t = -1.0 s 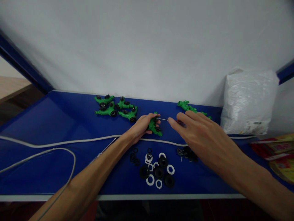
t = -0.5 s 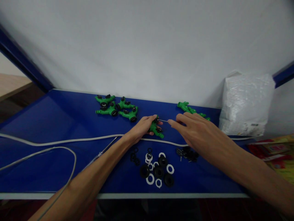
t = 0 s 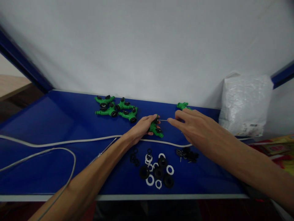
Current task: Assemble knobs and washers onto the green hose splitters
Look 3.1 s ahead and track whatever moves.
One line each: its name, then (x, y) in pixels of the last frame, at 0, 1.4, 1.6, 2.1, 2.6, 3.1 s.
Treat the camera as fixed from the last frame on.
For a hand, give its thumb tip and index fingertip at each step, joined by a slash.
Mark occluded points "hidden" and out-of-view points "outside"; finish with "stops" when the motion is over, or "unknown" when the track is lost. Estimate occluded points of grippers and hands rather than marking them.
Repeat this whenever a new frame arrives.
red-handled screwdriver: (175, 122) (174, 117) stops
right hand: (182, 126)/(170, 124) (182, 117)/(170, 121) (176, 116)/(175, 121) (180, 117)/(170, 120) (174, 118)/(171, 118) (173, 117)/(169, 119)

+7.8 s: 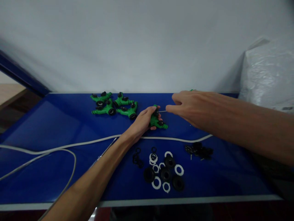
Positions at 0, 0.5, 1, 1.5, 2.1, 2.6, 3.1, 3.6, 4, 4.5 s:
green Y-shaped hose splitter: (156, 120) (157, 121) (157, 120) (158, 120) (158, 121) (158, 120) (166, 113) (178, 108) (177, 111) (167, 123)
red-handled screwdriver: (175, 110) (177, 109) (180, 112) (197, 161) (197, 152) (183, 147) (196, 156) stops
black rubber O-ring: (154, 149) (154, 149) (154, 149) (154, 149) (154, 149) (154, 149) (154, 149) (156, 149) (156, 139) (164, 110)
left hand: (157, 106)/(162, 109) (158, 105)/(162, 110) (158, 106)/(163, 107) (159, 106)/(165, 111) (159, 107)/(165, 112) (159, 106)/(163, 110) (165, 108)/(164, 106) (161, 153)/(159, 148) (161, 139)/(158, 138) (167, 109)/(163, 110)
right hand: (174, 112)/(173, 115) (179, 114)/(174, 119) (176, 114)/(176, 119) (201, 172)/(194, 164) (202, 163)/(194, 157) (165, 141)/(161, 140) (159, 117)/(161, 111) (183, 94)/(172, 103) (173, 103)/(167, 106) (159, 125)/(159, 124)

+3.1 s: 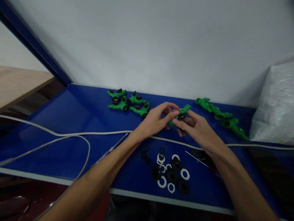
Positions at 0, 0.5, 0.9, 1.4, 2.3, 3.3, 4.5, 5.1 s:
green Y-shaped hose splitter: (180, 117) (194, 114) (191, 117) (180, 126) (182, 131) (184, 131) (183, 132) (182, 124)
black rubber O-ring: (162, 150) (164, 149) (166, 140) (178, 114) (179, 115) (181, 114) (179, 116) (176, 114)
left hand: (180, 112)/(178, 110) (170, 154)/(168, 149) (172, 141)/(168, 140) (183, 113)/(177, 114) (181, 114)/(182, 119) (184, 112)/(174, 123) (186, 116)/(178, 121) (179, 110)/(176, 114)
right hand: (173, 120)/(174, 114) (202, 101)/(187, 108) (189, 108)/(181, 111) (173, 127)/(172, 127) (181, 116)/(168, 124) (183, 114)/(170, 124) (181, 117)/(171, 122) (188, 113)/(181, 117)

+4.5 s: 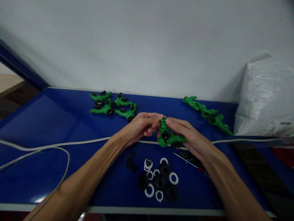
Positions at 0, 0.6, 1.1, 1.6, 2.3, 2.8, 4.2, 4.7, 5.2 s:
green Y-shaped hose splitter: (168, 135) (167, 126) (175, 120) (173, 125) (169, 127) (168, 129) stops
black rubber O-ring: (164, 117) (161, 115) (159, 118) (159, 131) (155, 133) (155, 138) (154, 138) (155, 139) (156, 137)
black rubber O-ring: (149, 163) (149, 163) (149, 163) (151, 160) (168, 111) (168, 113) (167, 114) stops
left hand: (169, 118)/(163, 123) (163, 111)/(162, 116) (162, 128)/(156, 132) (154, 160)/(153, 160) (170, 112)/(164, 111) (169, 114)/(170, 114) (167, 112)/(172, 111) stops
right hand: (165, 119)/(156, 125) (172, 115)/(166, 119) (176, 110)/(173, 109) (169, 117)/(165, 113) (165, 120)/(163, 117) (167, 114)/(164, 119) (169, 113)/(162, 117) stops

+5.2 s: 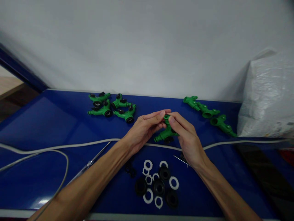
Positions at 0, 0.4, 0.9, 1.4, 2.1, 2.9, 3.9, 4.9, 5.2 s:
green Y-shaped hose splitter: (167, 131) (166, 131) (165, 129) (161, 127) (148, 111) (150, 113) (160, 115) stops
black rubber O-ring: (155, 139) (155, 137) (153, 137) (146, 134) hidden hidden hidden hidden hidden
black rubber O-ring: (167, 118) (166, 119) (165, 115) (163, 114) hidden hidden hidden hidden hidden
white plastic washer: (148, 165) (148, 165) (148, 165) (148, 165) (148, 165) (148, 165) (164, 123) (164, 119) (164, 119)
black threaded adapter ring: (159, 187) (159, 187) (159, 187) (159, 187) (159, 187) (161, 172) (160, 167) stops
left hand: (167, 113)/(170, 112) (165, 113)/(169, 112) (166, 110)/(171, 112) (165, 110)/(164, 113) (149, 98)/(155, 108) (143, 94)/(159, 107) (161, 107)/(164, 106) (162, 119)/(164, 110) (162, 121)/(162, 103)
right hand: (168, 117)/(160, 120) (166, 117)/(160, 122) (168, 114)/(161, 119) (167, 115)/(158, 118) (156, 141)/(159, 128) (157, 175)/(151, 160) (164, 119)/(168, 121) (163, 119)/(164, 113) (163, 120)/(165, 112)

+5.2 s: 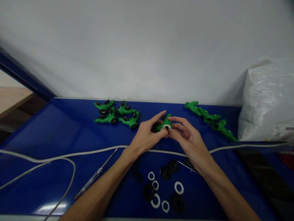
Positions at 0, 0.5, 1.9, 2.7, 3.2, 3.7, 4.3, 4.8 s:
left hand: (166, 129)/(165, 111) (168, 129)/(169, 113) (167, 126)/(168, 118) (168, 124)/(175, 118) (167, 127)/(174, 115) stops
right hand: (167, 129)/(168, 120) (169, 129)/(169, 120) (170, 127)/(168, 122) (166, 132)/(164, 124) stops

